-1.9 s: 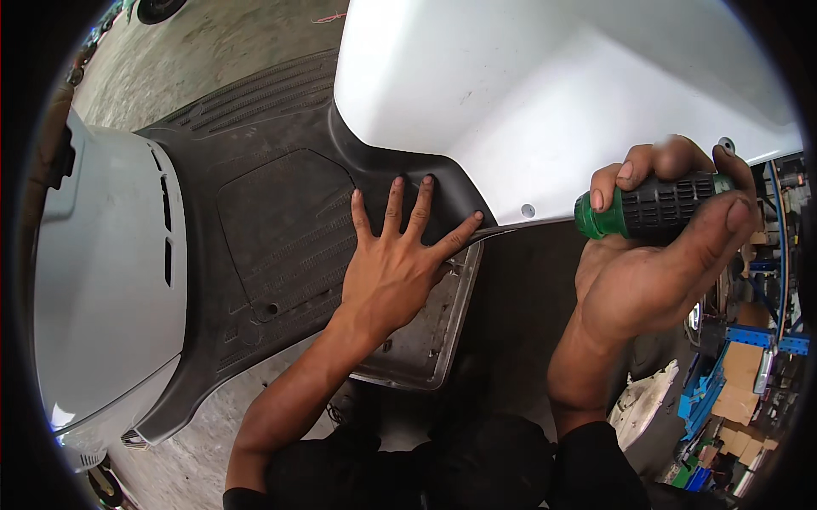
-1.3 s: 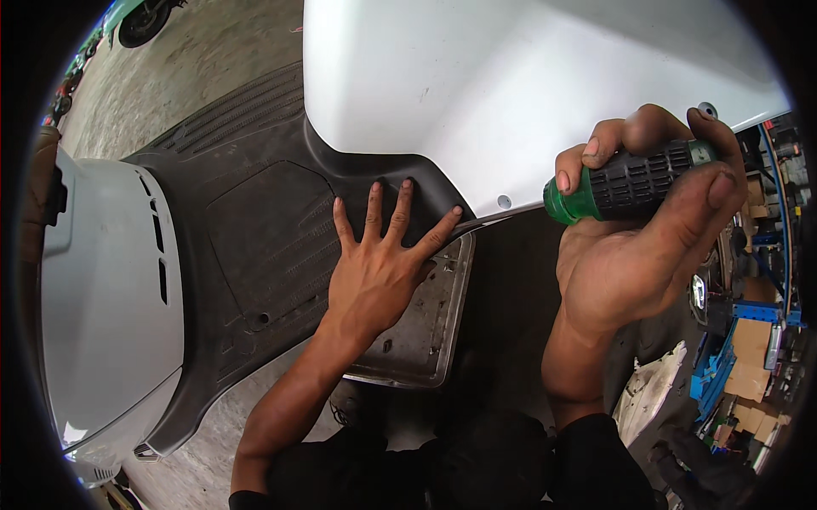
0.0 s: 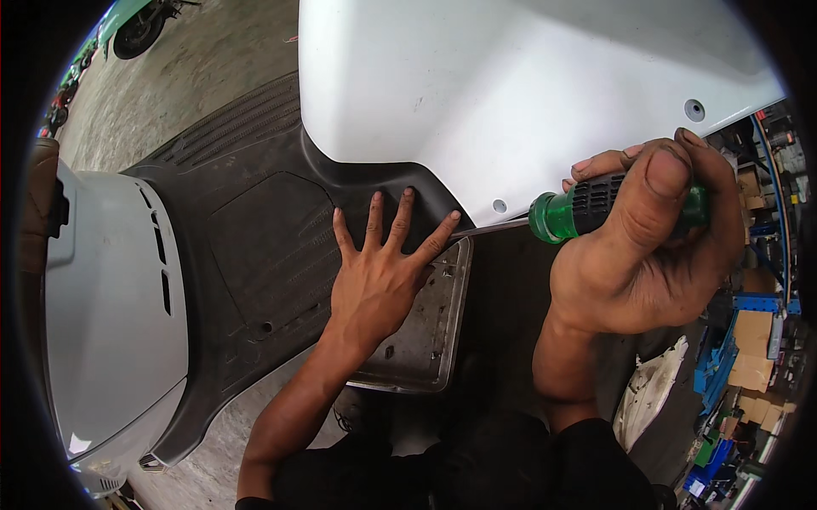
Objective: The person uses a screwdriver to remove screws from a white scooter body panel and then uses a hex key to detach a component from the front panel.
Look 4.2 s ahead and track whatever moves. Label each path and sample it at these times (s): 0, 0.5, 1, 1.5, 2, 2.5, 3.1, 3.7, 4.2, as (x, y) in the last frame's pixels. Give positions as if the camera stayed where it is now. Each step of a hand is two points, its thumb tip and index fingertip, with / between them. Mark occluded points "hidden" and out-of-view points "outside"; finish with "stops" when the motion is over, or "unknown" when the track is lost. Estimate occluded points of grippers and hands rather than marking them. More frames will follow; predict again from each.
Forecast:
green and black screwdriver: (585, 208) (587, 210) (587, 211) (614, 197) (603, 212) (549, 153) (604, 280) (484, 143) (511, 132)
left hand: (429, 267)/(454, 218) (425, 267)/(455, 218) (425, 267)/(458, 220) (424, 264)/(460, 224) (423, 271)/(440, 221) (416, 271)/(429, 218) stops
right hand: (660, 149)/(689, 126) (671, 157)/(695, 127) (660, 162)/(682, 123) (692, 146)/(695, 139) (731, 201)/(681, 91) (684, 121)/(609, 91) (773, 197)/(592, 236) (504, 179)/(453, 147) (553, 130)/(463, 175)

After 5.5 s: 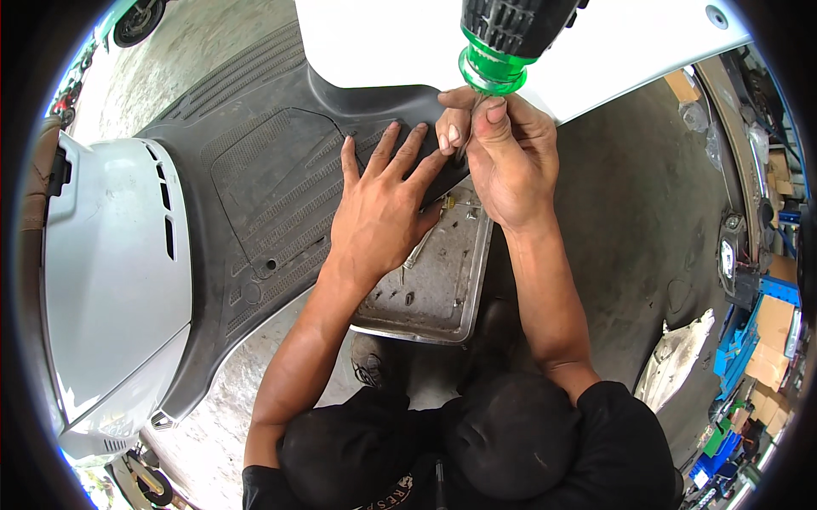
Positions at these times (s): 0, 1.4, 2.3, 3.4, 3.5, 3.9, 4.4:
green and black screwdriver: (498, 54) (506, 14) (537, 23) hidden hidden hidden (441, 265)
left hand: (435, 205)/(443, 145) (436, 205)/(442, 150) (435, 208)/(445, 146) (360, 162)/(339, 140) (358, 162)/(333, 133) unknown
right hand: (466, 121)/(454, 88) (499, 58)/(476, 46) (495, 98)/(453, 91) (442, 270)/(443, 274) (440, 264)/(441, 264) unknown

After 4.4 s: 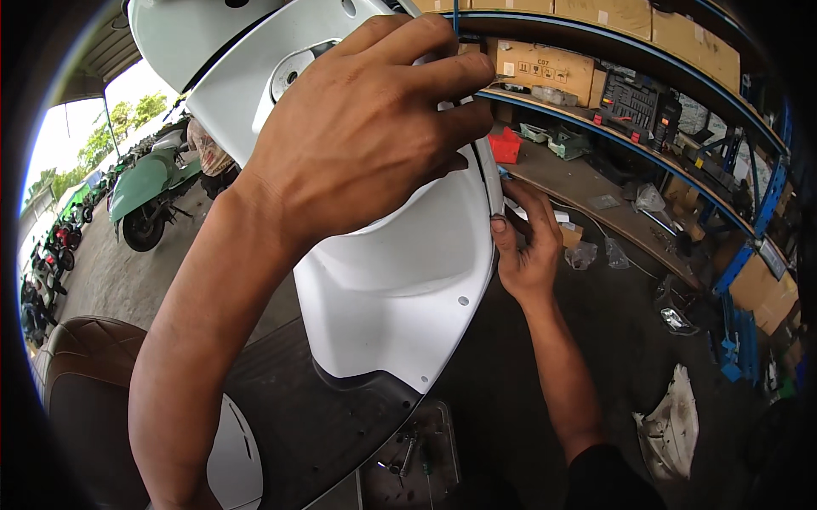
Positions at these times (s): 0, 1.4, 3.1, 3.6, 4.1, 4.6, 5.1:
green and black screwdriver: (425, 470) (425, 470) hidden (440, 468) (450, 436) (450, 436) hidden
yellow and black flat screwdriver: (418, 431) (418, 431) (418, 431) (418, 431) (417, 439) (496, 383) (575, 292)
right hand: (485, 217)/(504, 181) (471, 308)/(475, 276) (423, 480)/(418, 477) (436, 491)/(431, 481) (405, 435)/(401, 422) (499, 415)/(486, 395) (507, 387)/(508, 339)

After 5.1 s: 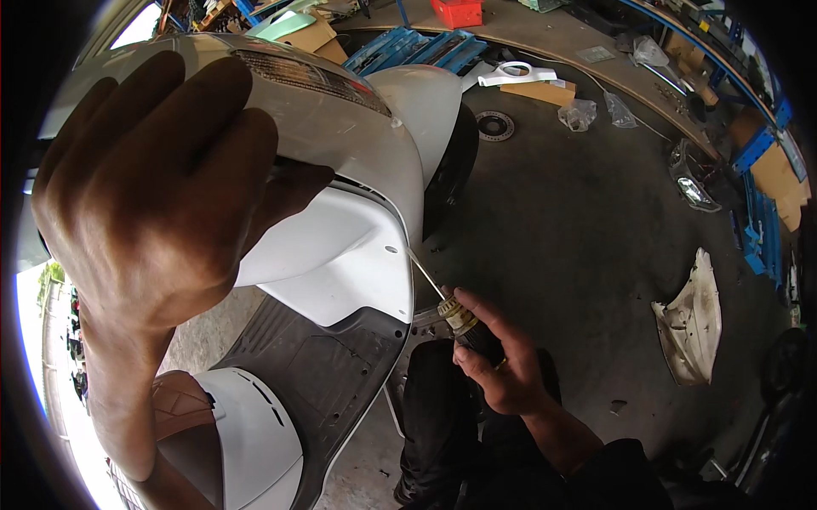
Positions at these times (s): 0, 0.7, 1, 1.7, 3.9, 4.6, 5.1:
yellow and black flat screwdriver: (465, 324) (412, 316) (384, 316) (437, 324) (426, 334) (458, 330) (438, 324)
left hand: (286, 177)/(218, 145) (239, 189)/(255, 129) (237, 181)/(260, 137) (369, 224)/(381, 198) (377, 227)/(377, 212) (382, 222)/(382, 210) (379, 214)/(374, 197)
right hand: (461, 348)/(458, 288) (423, 340)/(420, 290) (382, 315)/(391, 270) (418, 315)/(408, 275) (404, 343)/(399, 307) (450, 332)/(444, 314) (425, 315)/(433, 303)

